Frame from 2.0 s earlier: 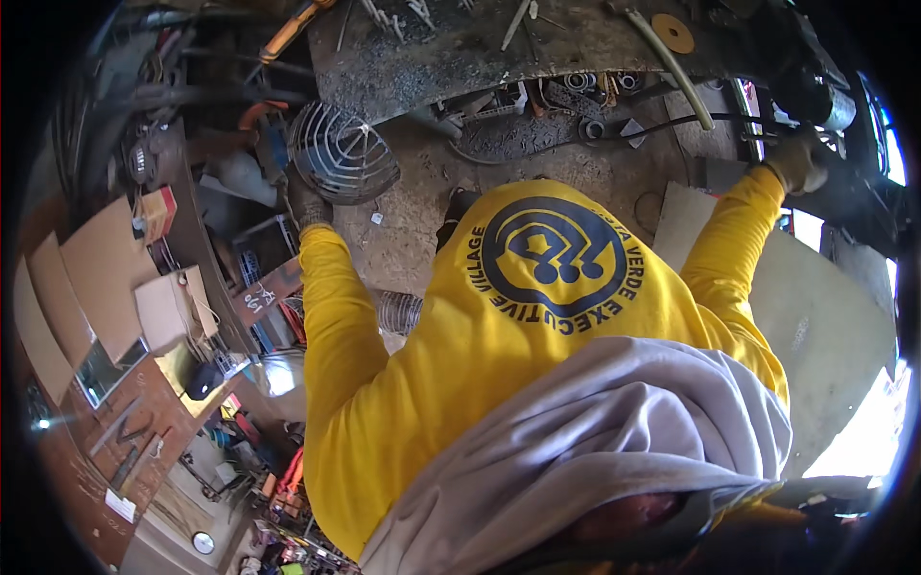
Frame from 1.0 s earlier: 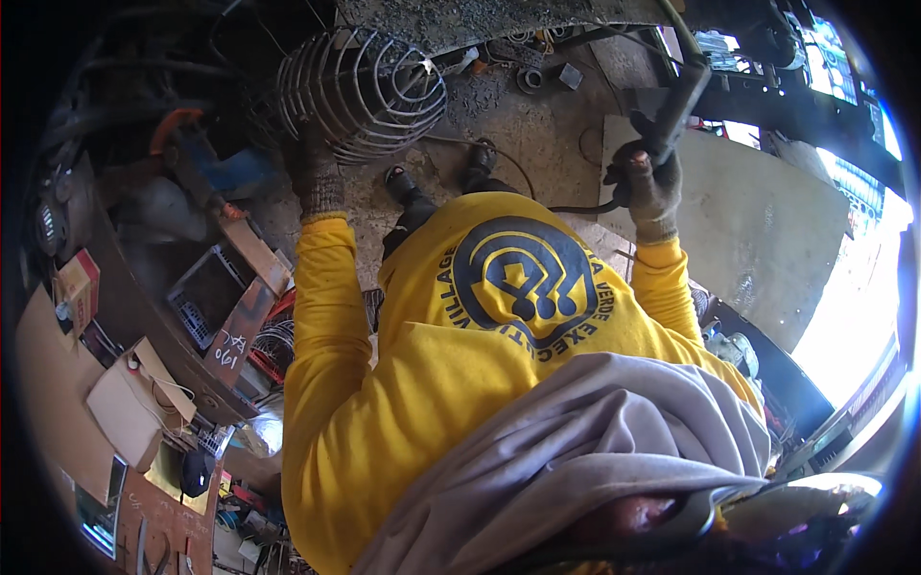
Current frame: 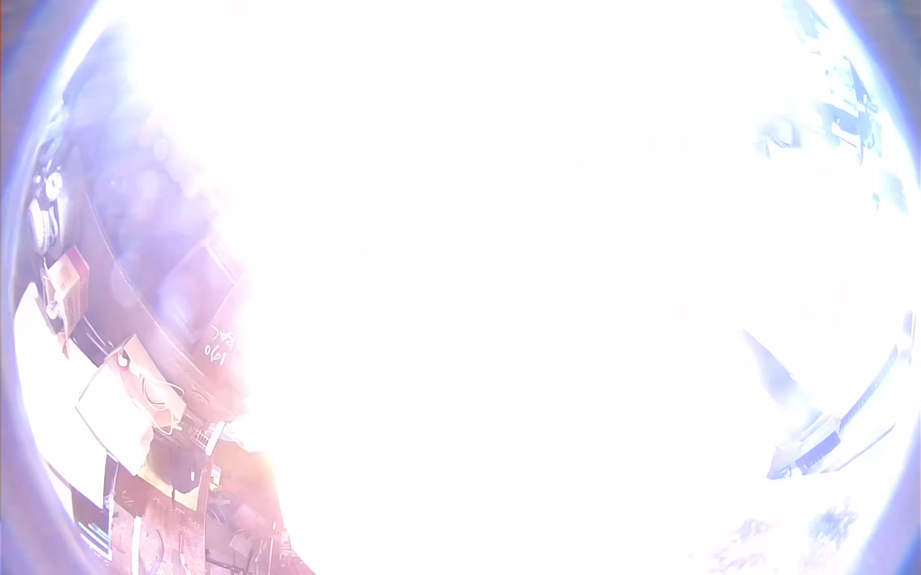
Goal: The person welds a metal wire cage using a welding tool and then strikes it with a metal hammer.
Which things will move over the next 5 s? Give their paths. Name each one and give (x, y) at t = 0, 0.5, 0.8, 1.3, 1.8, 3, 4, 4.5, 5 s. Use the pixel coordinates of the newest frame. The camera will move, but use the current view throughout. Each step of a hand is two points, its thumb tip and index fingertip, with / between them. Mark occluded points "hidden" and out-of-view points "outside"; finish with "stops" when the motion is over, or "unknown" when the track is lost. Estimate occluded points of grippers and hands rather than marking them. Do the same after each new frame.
metal wire cage: (350, 88) (356, 85) (367, 76) (363, 84) (366, 87) stops
welding electrode holder: (633, 96) (646, 90) (643, 112) (619, 107) (615, 102) stops
left hand: (298, 112)/(282, 114) (304, 120)/(290, 107) (312, 120)/(296, 107) (314, 120)/(297, 107) (311, 118)/(301, 105) (317, 125)/(307, 109) (305, 110)/(292, 126) (312, 109)/(299, 123) (316, 117)/(304, 121)
right hand: (589, 136)/(612, 114) (610, 138)/(608, 116) (606, 159)/(607, 126) (584, 155)/(584, 122) (574, 157)/(581, 126) (572, 153)/(582, 127) (576, 153)/(599, 124) stops

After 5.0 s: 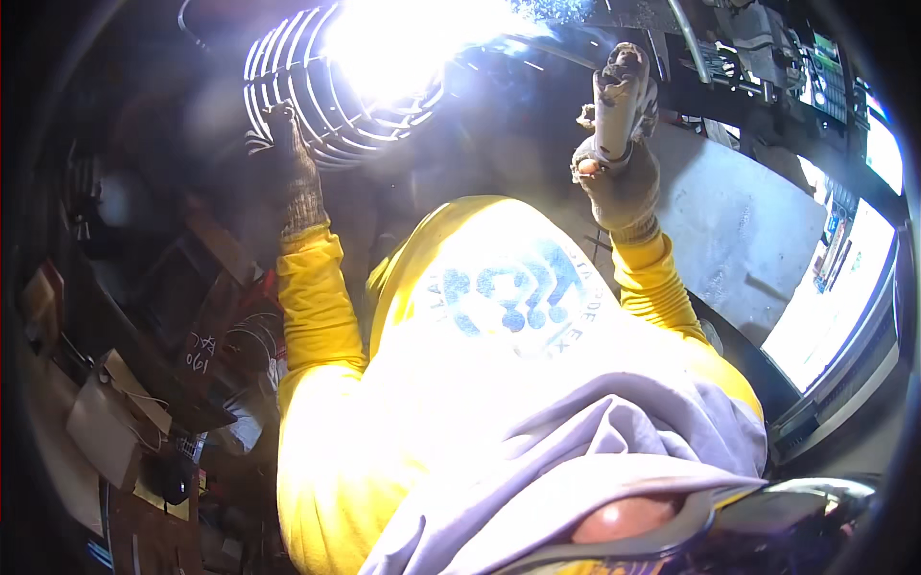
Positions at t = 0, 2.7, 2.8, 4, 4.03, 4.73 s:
welding electrode holder: (617, 106) (602, 118) (603, 120) (630, 114) (630, 113) (613, 113)
left hand: (288, 114)/(274, 118) (277, 137)/(259, 116) (279, 137)/(261, 114) (282, 135)/(264, 113) (284, 134)/(265, 114) (275, 112)/(265, 111)
right hand: (576, 160)/(597, 125) (562, 161)/(579, 125) (560, 162)/(579, 128) (576, 155)/(592, 110) (576, 155)/(593, 110) (564, 162)/(576, 137)

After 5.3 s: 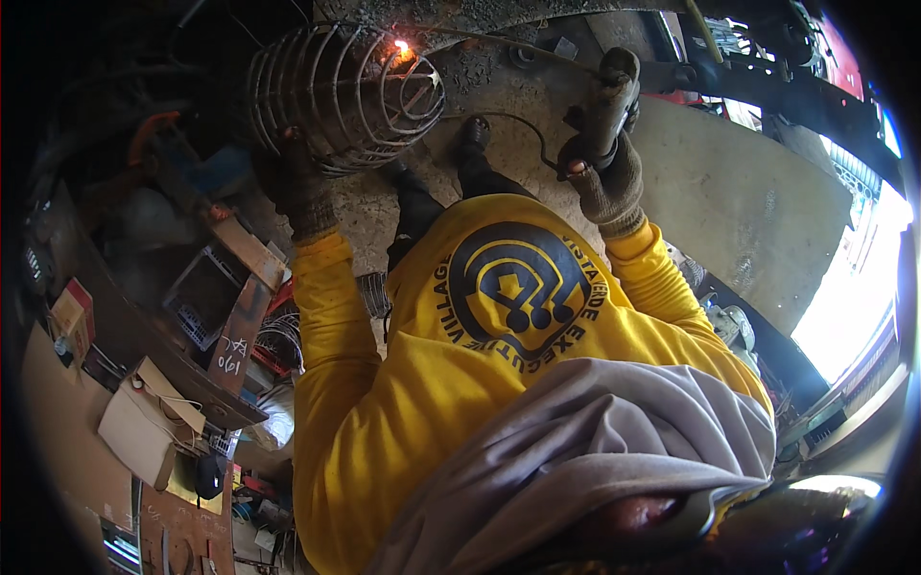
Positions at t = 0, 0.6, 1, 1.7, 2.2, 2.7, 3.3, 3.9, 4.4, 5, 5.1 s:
welding electrode holder: (609, 109) (600, 101) (599, 90) (600, 83) (608, 94) (595, 97) (590, 97) (609, 101) (597, 102) (587, 103) (587, 103)
left hand: (286, 129)/(282, 133) (288, 126)/(279, 129) (268, 153)/(264, 146) (279, 135)/(276, 138) (289, 140)/(274, 136) (290, 147)/(272, 133) (295, 127)/(269, 137) (297, 145)/(273, 127) (297, 144)/(276, 124) (285, 131)/(269, 130) (281, 134)/(263, 130)
right hand: (565, 163)/(578, 134) (557, 161)/(575, 127) (567, 151)/(576, 118) (568, 149)/(576, 114) (576, 155)/(584, 117) (557, 161)/(578, 113) (553, 165)/(572, 121) stops

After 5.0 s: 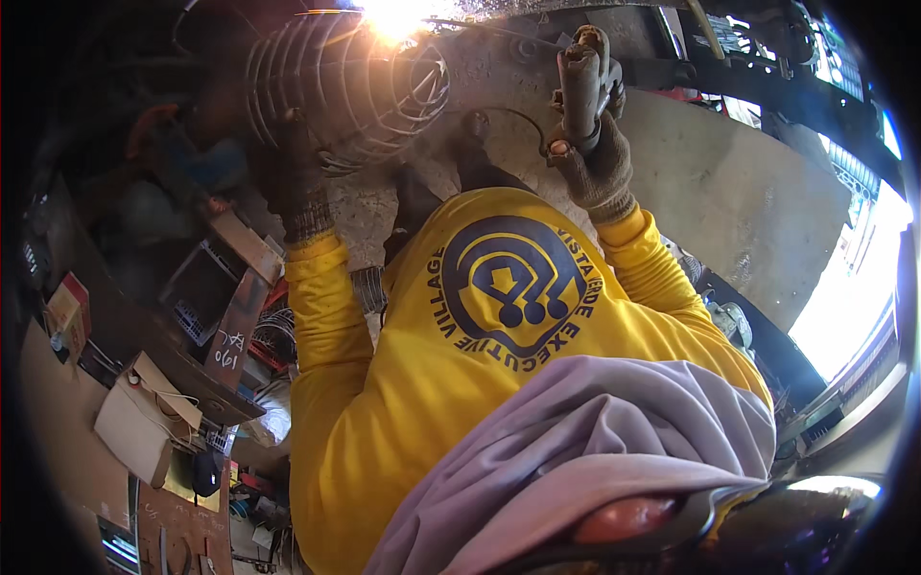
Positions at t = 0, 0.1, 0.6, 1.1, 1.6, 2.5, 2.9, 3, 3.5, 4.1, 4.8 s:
metal wire cage: (347, 92) (346, 92) (352, 86) (350, 85) (354, 77) (361, 72) (377, 70) stops
welding electrode holder: (584, 89) (584, 90) (616, 89) (614, 90) (615, 99) (621, 117) (627, 128) (625, 129) (618, 122) (614, 121) (622, 122)
left hand: (290, 115)/(274, 113) (286, 117)/(269, 113) (296, 124)/(272, 113) (300, 105)/(272, 100) (305, 91)/(268, 75) (258, 99)/(271, 71) (336, 90)/(283, 58) (327, 92)/(286, 73) (313, 89)/(285, 79) (328, 92)/(291, 92) (330, 86)/(292, 94)
right hand: (553, 141)/(565, 104) (552, 142)/(566, 105) (570, 142)/(580, 106) (580, 145)/(584, 119) (582, 148)/(588, 126) (580, 161)/(586, 138) (591, 172)/(596, 152) (588, 173)/(594, 152) (581, 167)/(590, 147) (577, 167)/(592, 142) (580, 167)/(600, 141)

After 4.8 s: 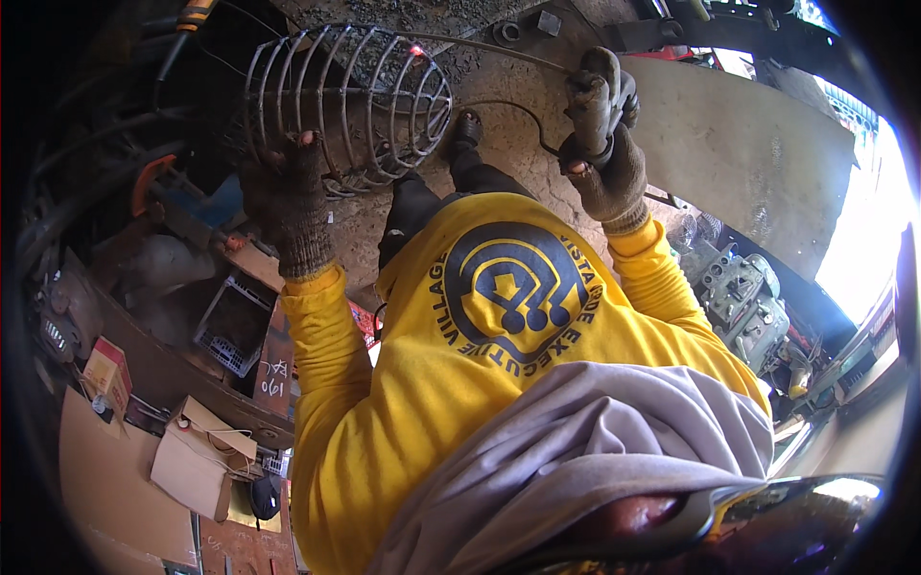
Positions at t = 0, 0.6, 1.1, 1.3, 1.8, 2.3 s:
left hand: (305, 137)/(273, 147) (308, 134)/(269, 134) (305, 139)/(272, 138) (306, 136)/(273, 137) (308, 139)/(271, 142) (260, 146)/(253, 122)

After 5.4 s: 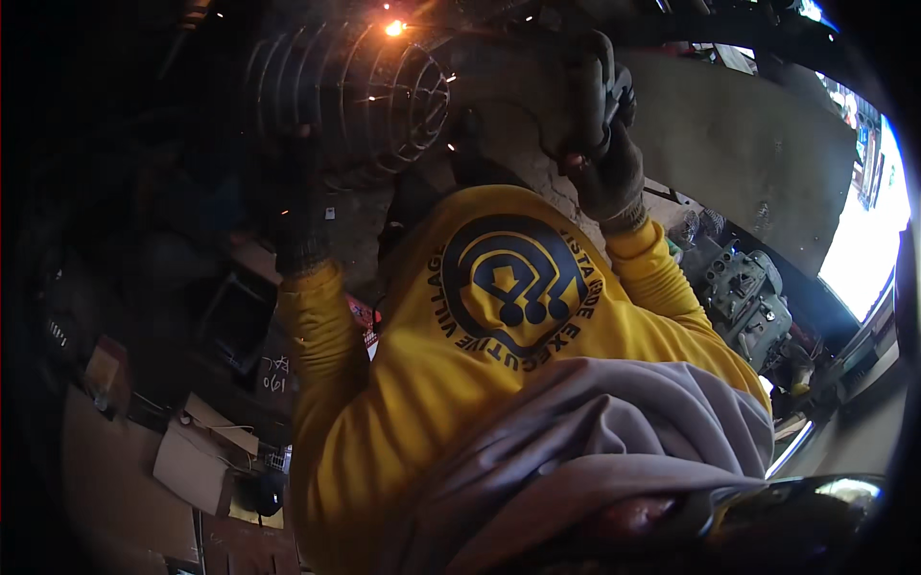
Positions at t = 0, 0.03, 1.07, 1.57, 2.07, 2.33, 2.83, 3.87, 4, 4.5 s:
welding electrode holder: (593, 95) (592, 95) (575, 93) (573, 93) (586, 92) (579, 93) (570, 87) (593, 82) (585, 83) (579, 86)
left hand: (235, 172)/(252, 141) (235, 172)/(247, 142) (295, 149)/(266, 141) (277, 152)/(261, 158) (244, 169)/(252, 131) (279, 142)/(252, 122) (254, 155)/(258, 128) (241, 180)/(255, 135) (245, 159)/(260, 121) (282, 134)/(240, 114)
right hand: (558, 156)/(578, 119) (560, 156)/(578, 122) (550, 158)/(566, 111) (553, 152)/(566, 122) (559, 154)/(568, 127) (553, 158)/(563, 129) (548, 147)/(557, 114) (567, 143)/(574, 105) (563, 145)/(569, 116) (553, 150)/(566, 121)

